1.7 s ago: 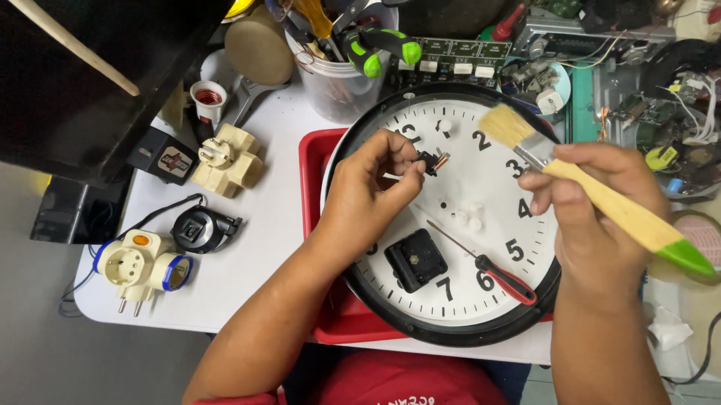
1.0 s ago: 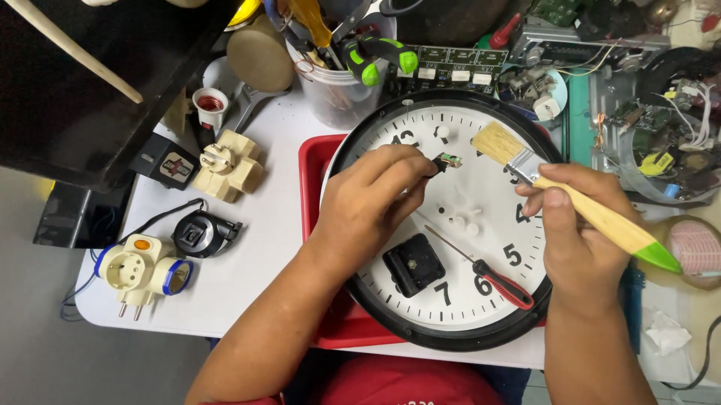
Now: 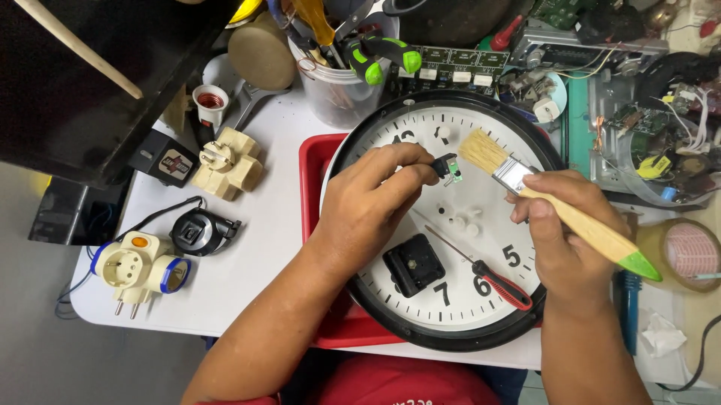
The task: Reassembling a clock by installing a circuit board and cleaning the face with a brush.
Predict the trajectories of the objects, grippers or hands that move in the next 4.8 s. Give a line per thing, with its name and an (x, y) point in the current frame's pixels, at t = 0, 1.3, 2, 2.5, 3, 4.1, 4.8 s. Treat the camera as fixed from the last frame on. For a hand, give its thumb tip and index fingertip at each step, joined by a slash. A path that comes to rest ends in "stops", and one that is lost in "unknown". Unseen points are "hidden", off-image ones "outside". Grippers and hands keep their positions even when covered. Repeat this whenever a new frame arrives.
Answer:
wooden paintbrush with green tip: (559, 207) (555, 206) (549, 208) (551, 204) (556, 202) (599, 183) (562, 182)
small clock circuit board with copper coil: (446, 168) (436, 164) (428, 165) stops
left hand: (417, 172)/(429, 175) (429, 175)/(428, 169) (421, 171)/(420, 160) stops
right hand: (538, 201)/(531, 183) (545, 204)/(532, 182) (539, 208)/(545, 189) (538, 197)/(542, 186) (543, 198)/(541, 186) (661, 193)/(612, 179) (602, 195)/(594, 182)

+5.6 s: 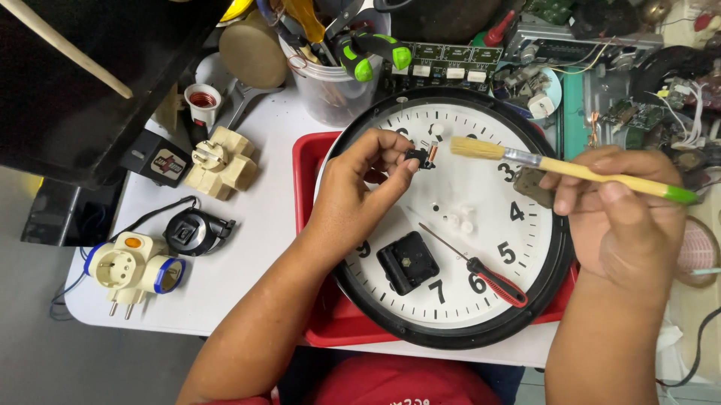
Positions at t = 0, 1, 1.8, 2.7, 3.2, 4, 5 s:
wooden paintbrush with green tip: (570, 170) (578, 168) (569, 171) (556, 162) (553, 162) (552, 165) (555, 168)
small clock circuit board with copper coil: (421, 158) (406, 158) (400, 153) (425, 151) stops
left hand: (413, 165)/(410, 154) (393, 151)/(416, 143) (390, 147)/(408, 136) (411, 162)/(407, 147) stops
right hand: (602, 190)/(597, 174) (630, 170)/(604, 169) (612, 174)/(596, 166) (599, 169)/(580, 163) (595, 171)/(581, 161) (587, 171)/(574, 162) (585, 172)/(574, 162)

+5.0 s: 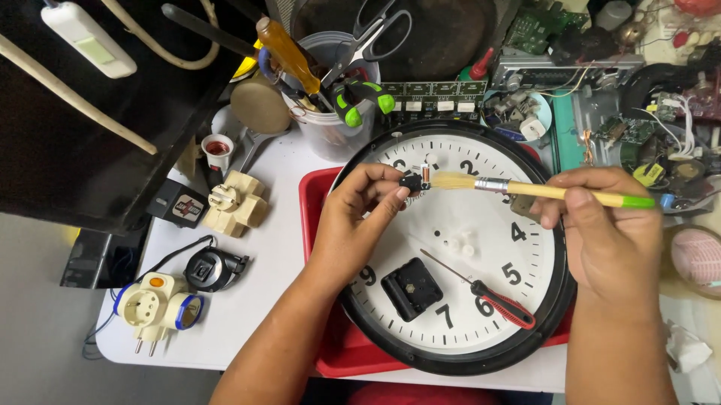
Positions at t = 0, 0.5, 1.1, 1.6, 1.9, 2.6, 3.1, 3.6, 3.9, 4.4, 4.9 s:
wooden paintbrush with green tip: (542, 191) (569, 180) (560, 197) (548, 191) (542, 192) (533, 213) (539, 224) (540, 207) (548, 210) (542, 207) (521, 208)
right hand: (570, 194)/(560, 184) (615, 179)/(591, 180) (607, 192)/(586, 190) (593, 193)/(575, 188) (583, 195)/(565, 186) (570, 217)/(552, 210) (577, 221)/(557, 217) (584, 213)/(565, 210) (589, 212)/(572, 210) (583, 204)/(566, 207) (564, 219)/(546, 211)

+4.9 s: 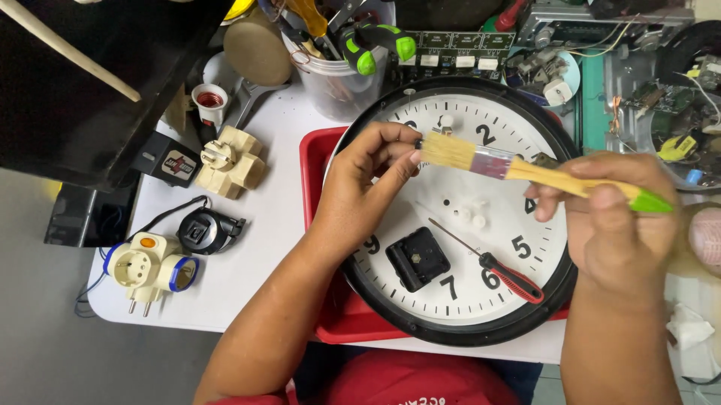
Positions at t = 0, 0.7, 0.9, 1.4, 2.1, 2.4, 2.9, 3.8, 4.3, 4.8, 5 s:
wooden paintbrush with green tip: (546, 177) (619, 142) (615, 138) (598, 145) (591, 155) stops
small clock circuit board with copper coil: (420, 144) (422, 138) (420, 138) (421, 139) (426, 138) (425, 139) (409, 125) (422, 155) (432, 160) stops
left hand: (418, 158)/(418, 141) (406, 147)/(408, 133) (403, 145)/(408, 130) (403, 146)/(408, 131) (410, 152)/(409, 136) (407, 152)/(407, 143) (401, 143)/(388, 140) (406, 154)/(407, 156) (413, 157)/(413, 160) stops
right hand: (596, 191)/(575, 181) (697, 161)/(656, 130) (694, 163)/(641, 134) (642, 155)/(635, 145) (638, 161)/(622, 150) (637, 161)/(619, 152) (636, 161)/(618, 154) (637, 161)/(617, 154) (635, 157)/(616, 151) stops

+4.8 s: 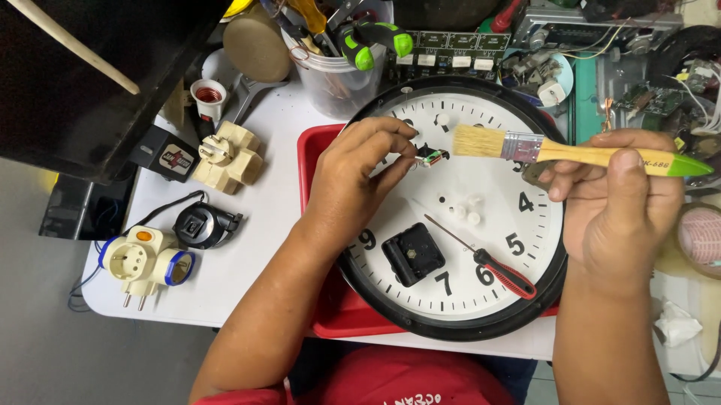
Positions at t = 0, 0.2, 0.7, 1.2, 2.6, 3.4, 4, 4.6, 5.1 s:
wooden paintbrush with green tip: (581, 154) (580, 154) (580, 155) (579, 155) (577, 156) (576, 155) (572, 159) (566, 159) (561, 160)
right hand: (624, 153)/(606, 148) (622, 152)/(602, 147) (620, 151)/(603, 147) (620, 150)/(601, 147) (619, 150)/(596, 149) (615, 149)/(592, 148) (607, 149)/(590, 150) (599, 151)/(579, 150) (593, 149)/(572, 150)

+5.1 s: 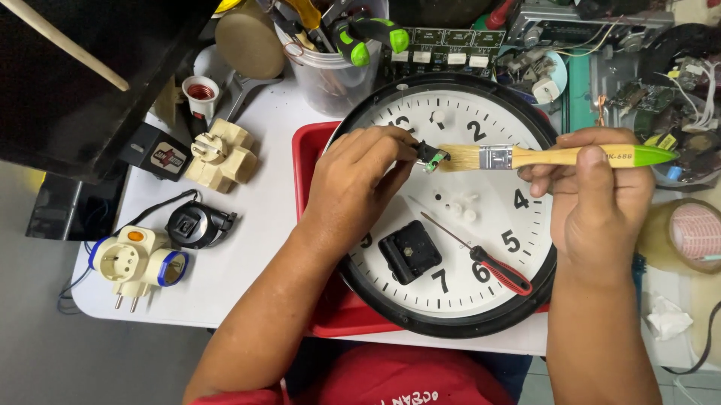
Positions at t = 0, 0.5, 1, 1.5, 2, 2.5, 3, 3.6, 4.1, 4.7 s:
wooden paintbrush with green tip: (557, 158) (556, 156) (571, 156) (568, 167) (563, 176) (557, 168) (559, 172) (587, 188) (528, 237) (492, 225)
small clock circuit board with copper coil: (431, 156) (432, 157) (431, 155) (428, 154) (428, 153) (425, 153) (428, 154) (427, 154) (441, 170) (452, 184)
left hand: (410, 153)/(407, 158) (411, 153)/(408, 160) (409, 152)/(406, 158) (407, 150)/(402, 158) (407, 149)/(402, 157) (407, 149)/(402, 157) (405, 149)/(402, 157) (404, 148)/(400, 156) (417, 163)/(413, 174) (425, 173)/(426, 183)
right hand: (588, 146)/(567, 147) (585, 148)/(566, 145) (610, 145)/(588, 147) (624, 156)/(595, 156) (605, 160)/(578, 166) (605, 159)/(581, 160) (607, 155)/(580, 163) (657, 154)/(595, 175) (480, 226)/(501, 185) (445, 203)/(466, 177)

